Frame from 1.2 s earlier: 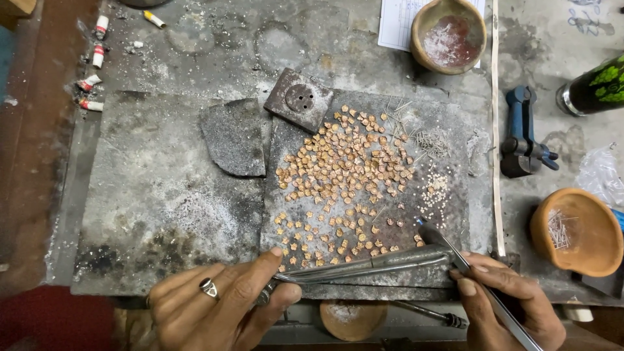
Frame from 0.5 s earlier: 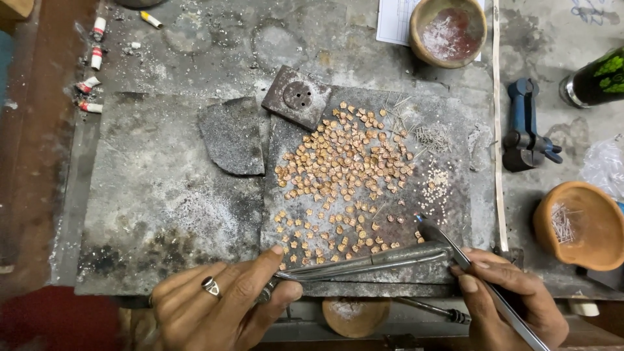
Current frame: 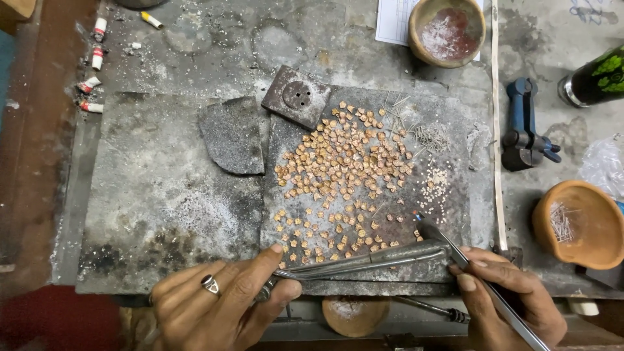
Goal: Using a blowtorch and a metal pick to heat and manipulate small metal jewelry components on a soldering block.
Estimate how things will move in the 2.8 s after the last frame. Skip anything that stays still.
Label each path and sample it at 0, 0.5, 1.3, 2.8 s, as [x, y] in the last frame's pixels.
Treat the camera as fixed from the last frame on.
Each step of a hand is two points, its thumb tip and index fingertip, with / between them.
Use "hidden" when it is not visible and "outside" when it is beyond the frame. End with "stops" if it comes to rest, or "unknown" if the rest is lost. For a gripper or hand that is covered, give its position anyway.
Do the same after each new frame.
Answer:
metal blowtorch: [371, 259] [370, 260] [333, 297] [342, 295]
long metal pick (tweezers): [490, 292] [490, 292] [470, 305] [471, 311]
left hand: [296, 285]/[282, 252] [294, 285]/[280, 254] [252, 303]/[231, 270] [263, 307]/[242, 270]
right hand: [462, 272]/[477, 268] [461, 274]/[477, 270] [462, 309]/[466, 298] [451, 306]/[459, 295]

